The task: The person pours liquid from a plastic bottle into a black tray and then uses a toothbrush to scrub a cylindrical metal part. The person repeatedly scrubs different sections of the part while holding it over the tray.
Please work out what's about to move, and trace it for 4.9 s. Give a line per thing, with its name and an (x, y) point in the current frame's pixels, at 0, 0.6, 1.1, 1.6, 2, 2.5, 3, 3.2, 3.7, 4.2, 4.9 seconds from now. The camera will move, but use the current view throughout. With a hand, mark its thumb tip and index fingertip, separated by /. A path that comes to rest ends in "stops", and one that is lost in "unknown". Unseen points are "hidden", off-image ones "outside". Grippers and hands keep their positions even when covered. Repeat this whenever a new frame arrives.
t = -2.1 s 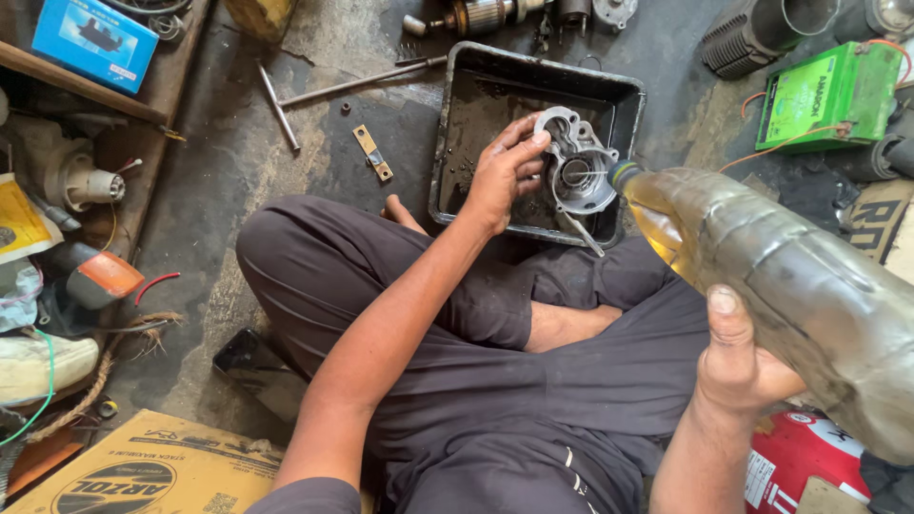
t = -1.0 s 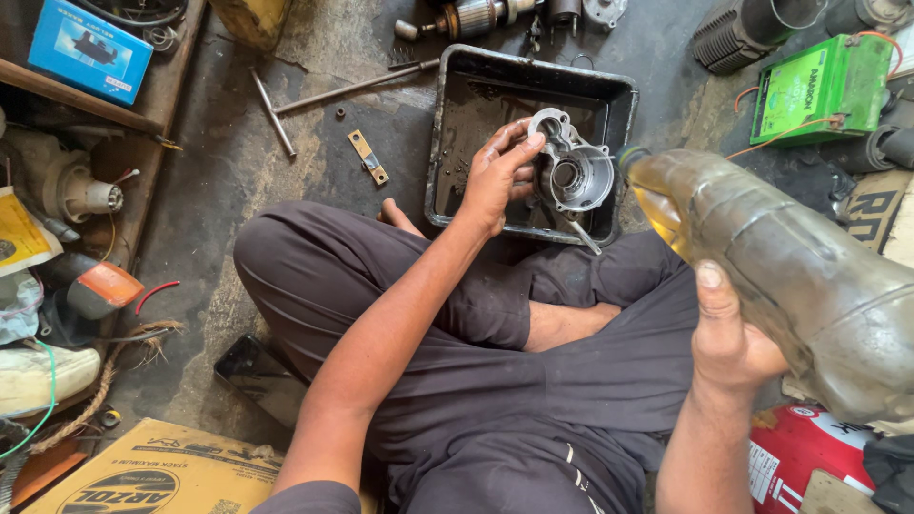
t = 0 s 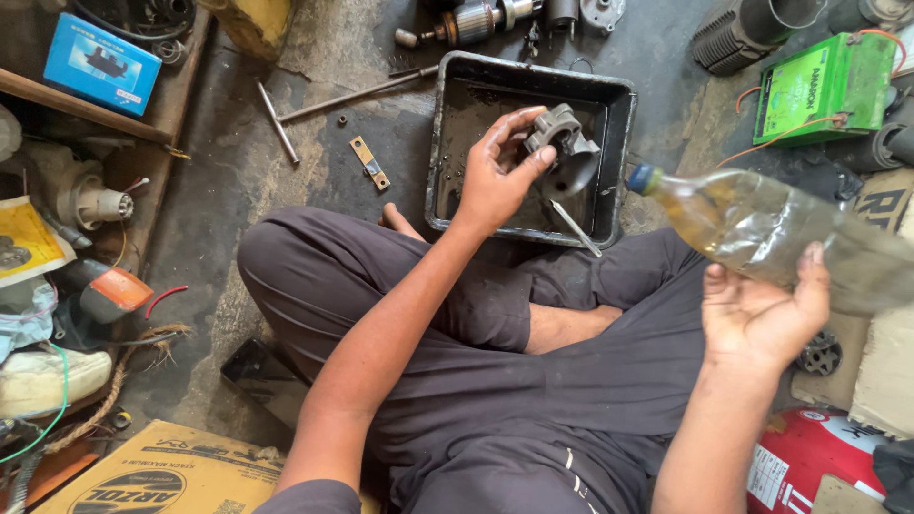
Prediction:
clear plastic bottle with blue cap: (778, 236) (771, 198) (744, 185) (786, 202) (782, 191) (771, 156) (716, 160) (687, 129) stops
silver cast metal motor housing: (561, 146) (574, 114) (606, 80) (666, 47) (677, 37) (656, 50) (656, 50) (656, 50) hidden hidden hidden
toothbrush: (574, 227) (574, 227) (574, 227) (574, 227) (574, 227) (574, 227) (574, 227) (574, 227) (538, 194) (548, 198) (556, 204)
cylindrical metal armature with shaft: (476, 23) (476, 23) (476, 23) (476, 23) (476, 23) (476, 23) (476, 23) (436, 37) (464, 11) (443, 15) (489, 155)
left hand: (552, 151)/(544, 108) (594, 195)/(649, 167) (655, 186)/(726, 147) (702, 139)/(745, 116) (719, 94)/(745, 76) (636, 126)/(636, 95) (409, 114)/(397, 97) (398, 65)/(389, 36) (456, 40)/(433, 15) (448, 20)/(417, 15) (482, 182)/(472, 153)
right hand: (824, 252)/(795, 222) (789, 206)/(705, 194) (752, 193)/(679, 185) (768, 211)/(703, 191) (774, 203)/(710, 184) (761, 169)/(683, 150) (716, 169)/(646, 166) (705, 182)/(648, 180) (546, 215)/(555, 203) (548, 217)/(554, 197) (556, 223)/(557, 203)

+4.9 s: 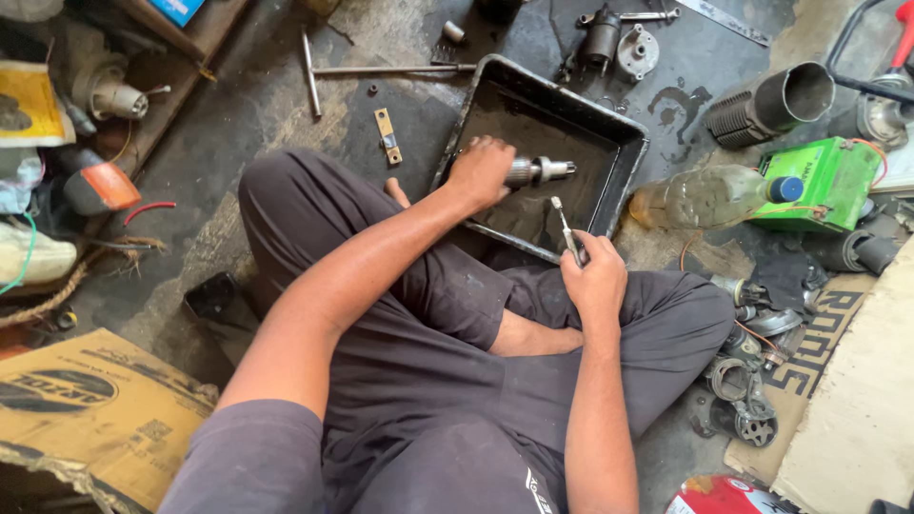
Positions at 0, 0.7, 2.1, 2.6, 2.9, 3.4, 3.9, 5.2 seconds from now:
toothbrush: (568, 236) (555, 220) (570, 193) (561, 183) (568, 214) (554, 218) (566, 185) (566, 189)
left hand: (507, 191)/(506, 161) (519, 180)/(537, 155) (542, 177)/(526, 151) (543, 177)/(526, 153) (539, 180)/(531, 146) (542, 176)/(531, 150) (541, 180)/(532, 151) (533, 182)/(535, 150)
right hand: (568, 252)/(574, 233) (553, 225)/(555, 212) (575, 198)/(580, 184) (568, 193)/(570, 178) (564, 216)/(571, 206) (563, 219)/(567, 216) (568, 187)/(573, 183) (573, 184)/(577, 180)

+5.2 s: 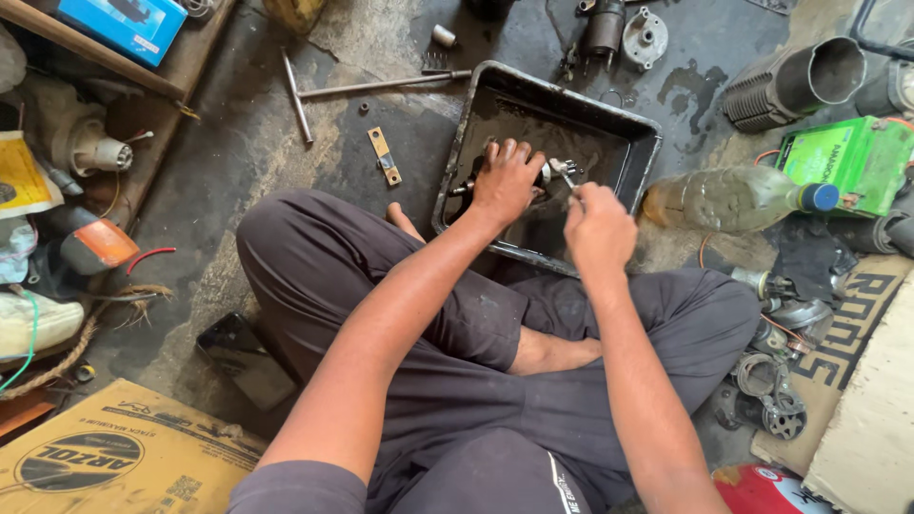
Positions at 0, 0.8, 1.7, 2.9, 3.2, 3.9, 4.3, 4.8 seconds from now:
toothbrush: (573, 188) (595, 205) (584, 195) (584, 195) (596, 196) (585, 194) (568, 193) (570, 192)
right hand: (581, 193)/(585, 189) (588, 215)/(595, 204) (586, 205)/(590, 188) (582, 212)/(587, 192) (590, 208)/(597, 190) (581, 207)/(585, 191) stops

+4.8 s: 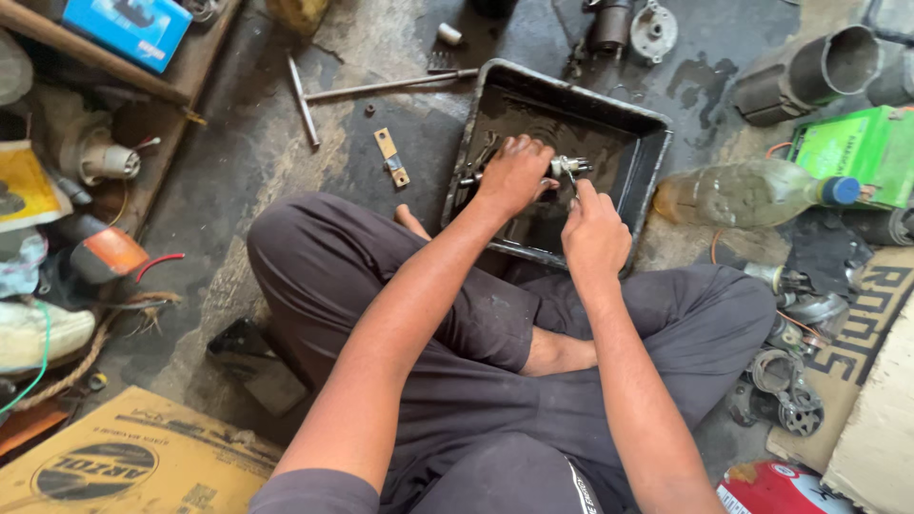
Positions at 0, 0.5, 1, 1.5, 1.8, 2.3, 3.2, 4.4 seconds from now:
toothbrush: (574, 186) (577, 187) (603, 210) (603, 190) (584, 187) (589, 190) (558, 226) (594, 199)
right hand: (582, 200)/(587, 184) (586, 201)/(591, 184) (593, 221)/(596, 207) (596, 203)/(600, 186) (587, 203)/(592, 188) (585, 204)/(591, 187) (568, 235)/(571, 224) (594, 208)/(598, 196)

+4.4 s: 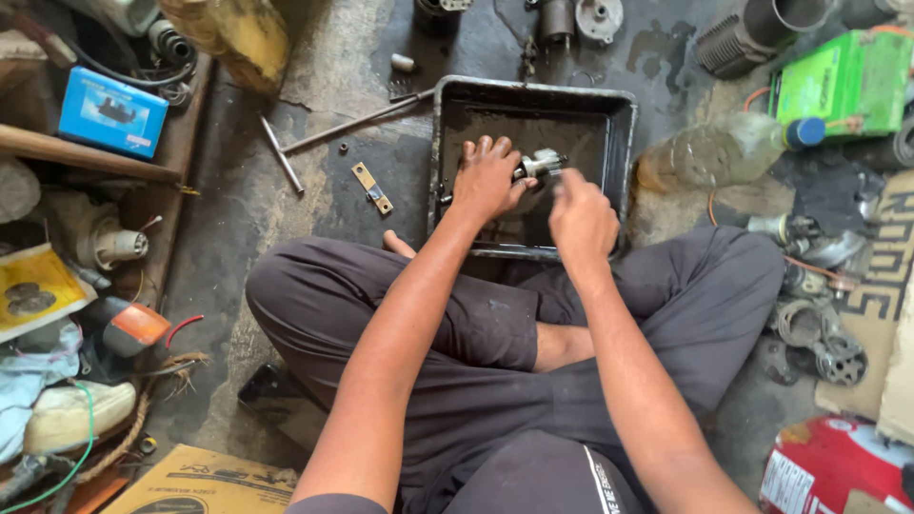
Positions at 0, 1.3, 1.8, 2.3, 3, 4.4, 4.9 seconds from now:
toothbrush: (558, 180) (543, 187) (532, 195) (551, 198) (539, 207) (549, 196) (531, 216)
cylindrical metal armature with shaft: (503, 174) (496, 174) (497, 171) (494, 171) (495, 172) (495, 157) (512, 150)
left hand: (531, 185)/(512, 165) (523, 186)/(508, 160) (513, 186)/(505, 157) (510, 186)/(490, 146) (507, 154)/(512, 149) (518, 181)/(509, 144) (527, 170)/(522, 130)
right hand: (560, 189)/(562, 177) (552, 193)/(555, 179) (538, 210)/(542, 197) (552, 206)/(554, 192) (538, 216)/(535, 197) (544, 215)/(541, 195) (533, 215)/(536, 194)

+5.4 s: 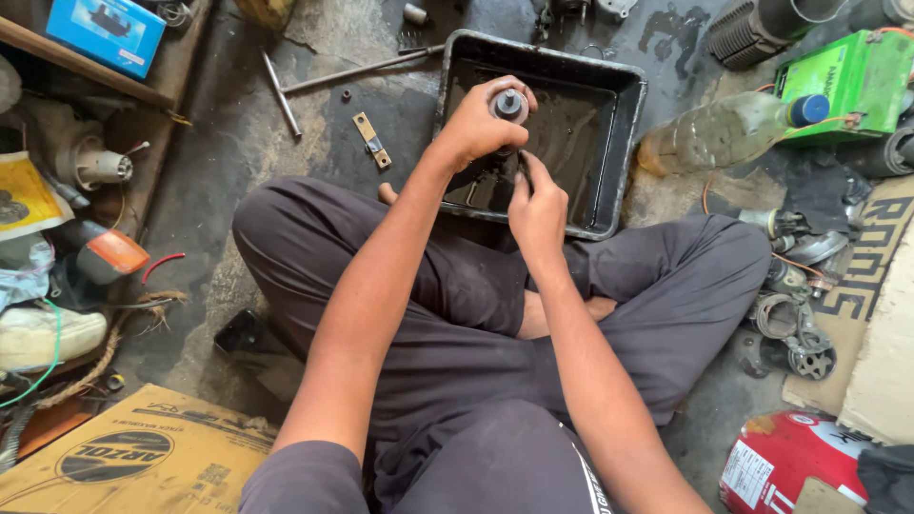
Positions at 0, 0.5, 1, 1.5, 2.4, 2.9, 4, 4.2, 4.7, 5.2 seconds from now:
toothbrush: (523, 166) (551, 161) (525, 170) (518, 157) (522, 166) (518, 164) (517, 174) (516, 156) (528, 181) (541, 189)
cylindrical metal armature with shaft: (506, 113) (495, 113) (499, 107) (504, 117) (509, 109) (503, 123) (498, 109) (502, 109) (521, 124) (520, 146)
left hand: (518, 140)/(523, 114) (500, 137)/(514, 92) (512, 137)/(511, 93) (509, 144)/(517, 103) (519, 140)/(521, 86) (503, 152)/(516, 111) (508, 137)/(513, 93) (508, 143)/(510, 93) (540, 147)/(526, 95) (532, 164)/(536, 106)
right hand: (521, 184)/(526, 163) (545, 171)/(546, 152) (534, 183)/(536, 162) (518, 175)/(517, 150) (520, 169)/(524, 150) (519, 172)/(520, 151) (519, 176)/(518, 154) (514, 162)/(513, 142) (529, 180)/(529, 165) (540, 193)/(540, 179)

